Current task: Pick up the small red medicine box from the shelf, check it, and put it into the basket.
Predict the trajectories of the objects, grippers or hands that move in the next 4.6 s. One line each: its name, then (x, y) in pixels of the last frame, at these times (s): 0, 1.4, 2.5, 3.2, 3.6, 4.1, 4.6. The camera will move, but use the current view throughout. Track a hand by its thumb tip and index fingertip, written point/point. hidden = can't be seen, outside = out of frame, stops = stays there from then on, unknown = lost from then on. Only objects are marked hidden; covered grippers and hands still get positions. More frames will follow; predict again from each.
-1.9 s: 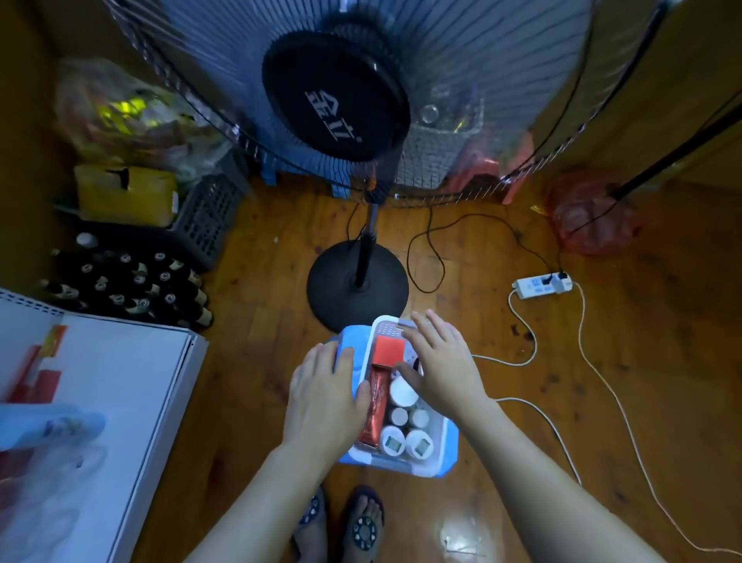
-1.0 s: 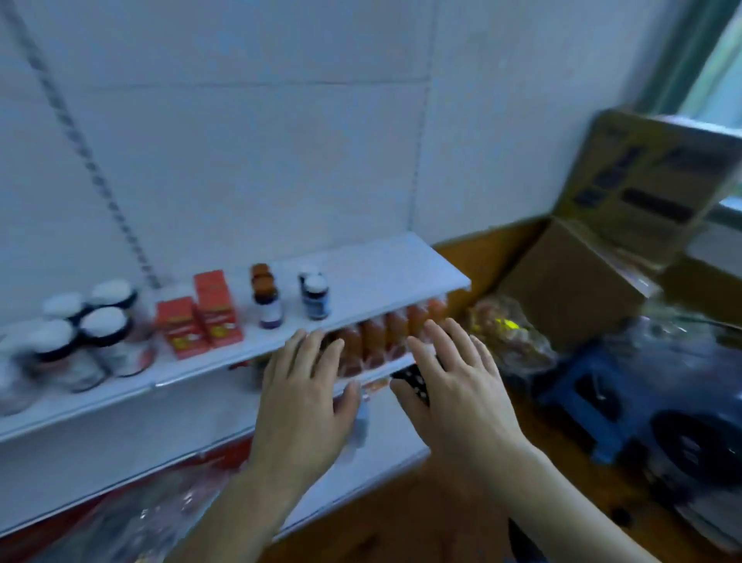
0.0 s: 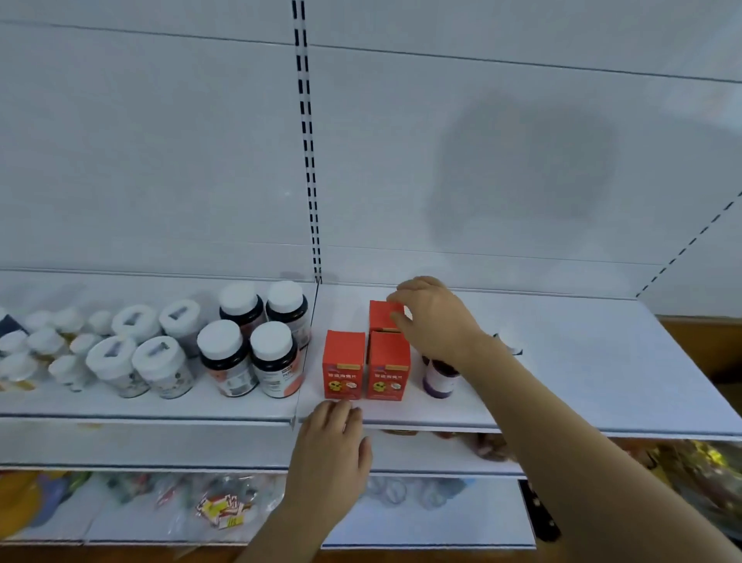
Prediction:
small red medicine box: (386, 318) (422, 325) (426, 298) (426, 288) (426, 283) (417, 275) (418, 276)
left hand: (364, 438)/(355, 425) (401, 322)/(396, 290) (384, 305)/(393, 270) (403, 304)/(401, 259) (402, 292)/(402, 256) (416, 291)/(402, 238) (396, 283)/(397, 243)
right hand: (401, 310)/(400, 310) (459, 272)/(445, 253) (441, 359)/(452, 308) (458, 345)/(444, 306) (452, 342)/(442, 306) (412, 343)/(459, 278) (445, 327)/(439, 287)

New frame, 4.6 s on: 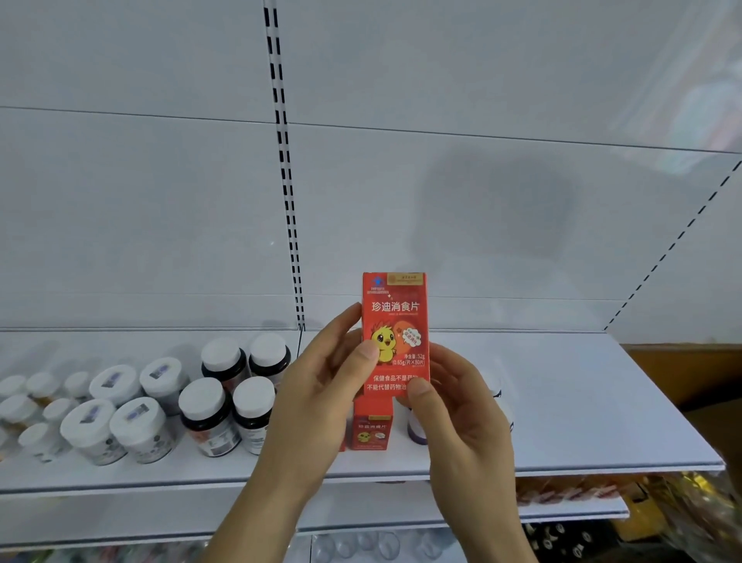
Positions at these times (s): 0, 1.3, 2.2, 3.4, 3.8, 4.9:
small red medicine box: (395, 333) (399, 323) (406, 329) (398, 340) (390, 335) (374, 366)
left hand: (374, 348)/(374, 307) (407, 348)/(387, 307) (393, 366)/(383, 301) (392, 341)/(365, 297) (374, 362)/(362, 310) (374, 474)/(372, 471)
right hand: (420, 390)/(414, 349) (383, 391)/(424, 337) (427, 352)/(431, 318) (425, 320)/(430, 288) (397, 338)/(402, 306) (385, 367)/(386, 366)

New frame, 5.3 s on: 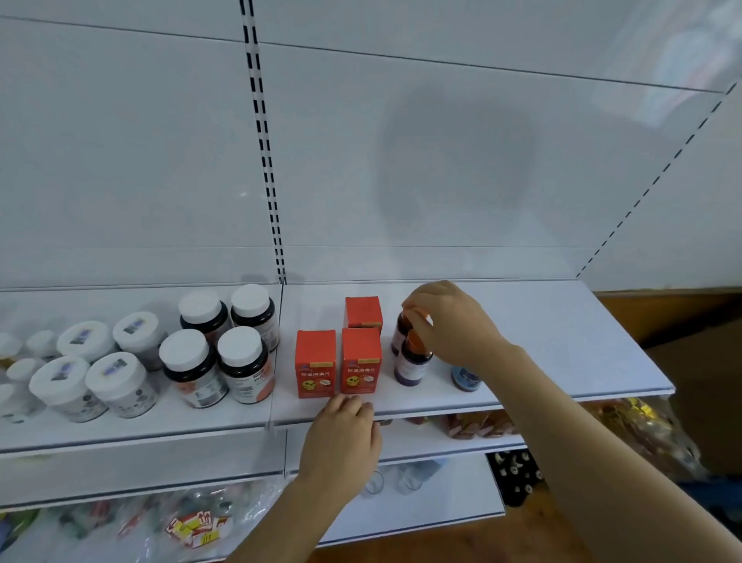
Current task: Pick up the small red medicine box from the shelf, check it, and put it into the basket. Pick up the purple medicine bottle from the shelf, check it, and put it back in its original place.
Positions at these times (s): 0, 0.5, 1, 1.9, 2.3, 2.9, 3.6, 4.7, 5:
purple medicine bottle with orange cap: (413, 360) (420, 363) (459, 353) (494, 327) (490, 311) (479, 295) (479, 289) (465, 286) (456, 289)
left hand: (377, 415)/(374, 397) (387, 417)/(377, 410) (445, 386)/(424, 349) (495, 384)/(460, 341) (474, 358)/(460, 319) (483, 342)/(454, 301) (487, 334)/(458, 297) (459, 319)/(439, 296) (422, 305)/(409, 301)
right hand: (417, 309)/(408, 309) (423, 350)/(422, 343) (458, 316)/(463, 311) (504, 295)/(496, 259) (495, 291)/(491, 251) (481, 286)/(490, 240) (489, 275)/(491, 224) (495, 270)/(482, 245) (494, 272)/(500, 257)

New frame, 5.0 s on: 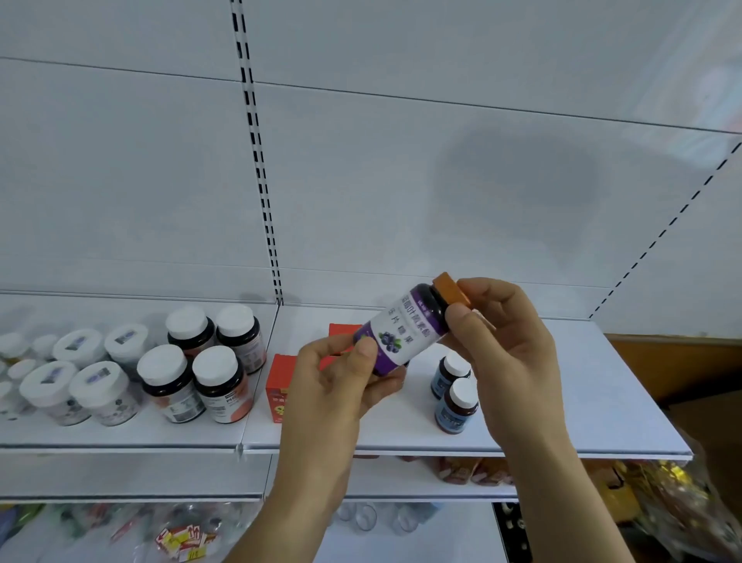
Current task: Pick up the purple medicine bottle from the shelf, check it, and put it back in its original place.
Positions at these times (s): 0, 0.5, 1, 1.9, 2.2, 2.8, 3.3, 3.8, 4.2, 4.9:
purple medicine bottle with orange cap: (406, 326) (402, 334) (402, 328) (410, 380) (400, 390) (396, 398) stops
purple medicine bottle with orange cap: (396, 361) (396, 361) (396, 361) (396, 361) (396, 361) (396, 361) (394, 357) (397, 351) (400, 341) (511, 381)
left hand: (367, 341)/(365, 334) (355, 337)/(387, 336) (391, 343)/(354, 319) (416, 415)/(394, 368) (394, 433)/(381, 400) (385, 447)/(379, 422) (381, 452)/(379, 449) (382, 453)/(383, 443) (384, 365)/(389, 351) (412, 370)/(421, 348)
right hand: (449, 311)/(455, 296) (404, 349)/(448, 309) (448, 345)/(442, 328) (427, 348)/(437, 353) (410, 382)/(414, 373) (402, 393)/(409, 383) (405, 343)/(399, 342) (405, 335)/(407, 334) (439, 295)/(443, 298) (513, 344)/(512, 335)

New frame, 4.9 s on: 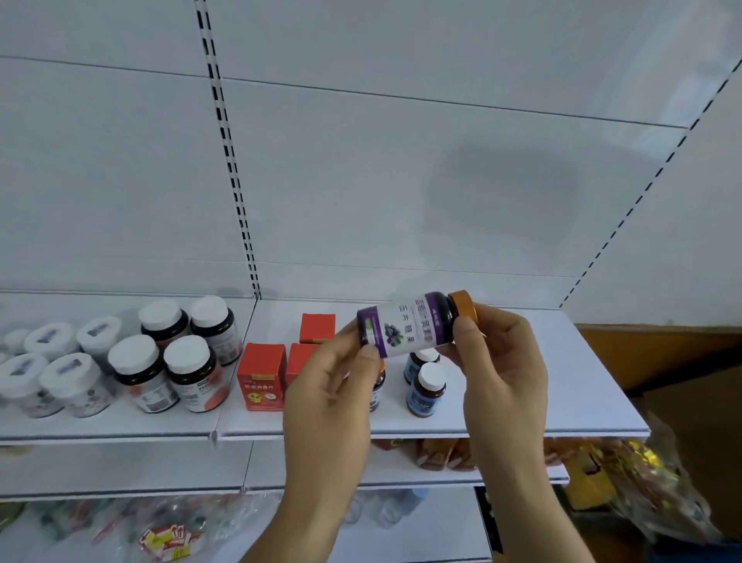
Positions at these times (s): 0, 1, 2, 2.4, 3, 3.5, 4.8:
purple medicine bottle with orange cap: (414, 324) (426, 315) (390, 314) (384, 312) (392, 318) (374, 314) (377, 308)
left hand: (369, 347)/(378, 326) (357, 330)/(367, 331) (349, 328)/(362, 336) (344, 328)/(362, 334) (355, 340)/(375, 338) (390, 324)/(343, 302) (367, 396)/(360, 389)
right hand: (464, 320)/(464, 312) (454, 312)/(449, 298) (442, 304)/(439, 294) (424, 308)/(433, 288) (395, 330)/(438, 289) (421, 335)/(411, 321) (384, 282)/(393, 283)

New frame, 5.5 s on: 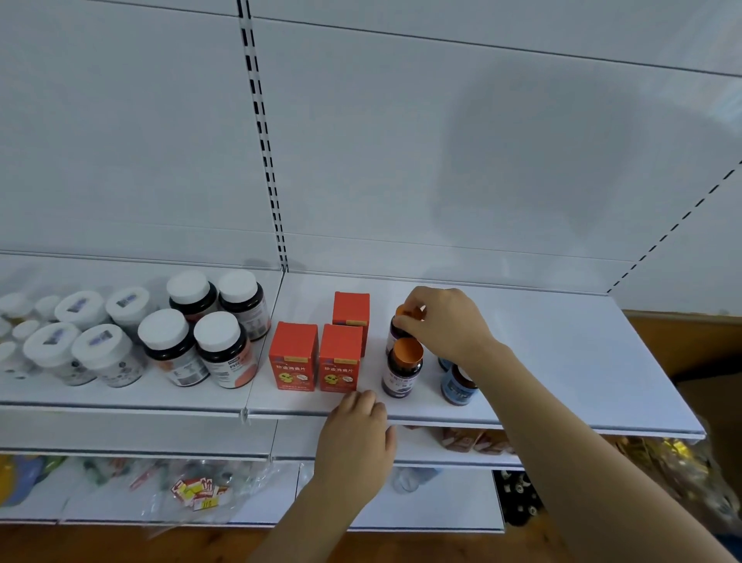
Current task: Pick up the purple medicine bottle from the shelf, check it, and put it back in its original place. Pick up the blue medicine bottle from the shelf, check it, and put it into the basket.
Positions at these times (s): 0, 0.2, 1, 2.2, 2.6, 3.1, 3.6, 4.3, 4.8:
blue medicine bottle with white cap: (459, 385) (459, 385) (496, 394) (650, 389) (621, 382) (606, 377) (592, 365) (578, 366) (578, 362)
left hand: (393, 418)/(385, 404) (395, 422)/(385, 398) (432, 429)/(413, 407) (515, 387)/(511, 367) (509, 386)/(483, 358) (492, 371)/(481, 350) (489, 361)/(476, 340) (477, 357)/(472, 351) (459, 349)/(479, 342)
right hand: (398, 317)/(406, 314) (417, 306)/(418, 309) (481, 371)/(481, 357) (592, 344)/(583, 332) (574, 347)/(569, 333) (571, 333)/(563, 329) (570, 329)/(549, 324) (551, 328)/(547, 321) (512, 352)/(583, 320)

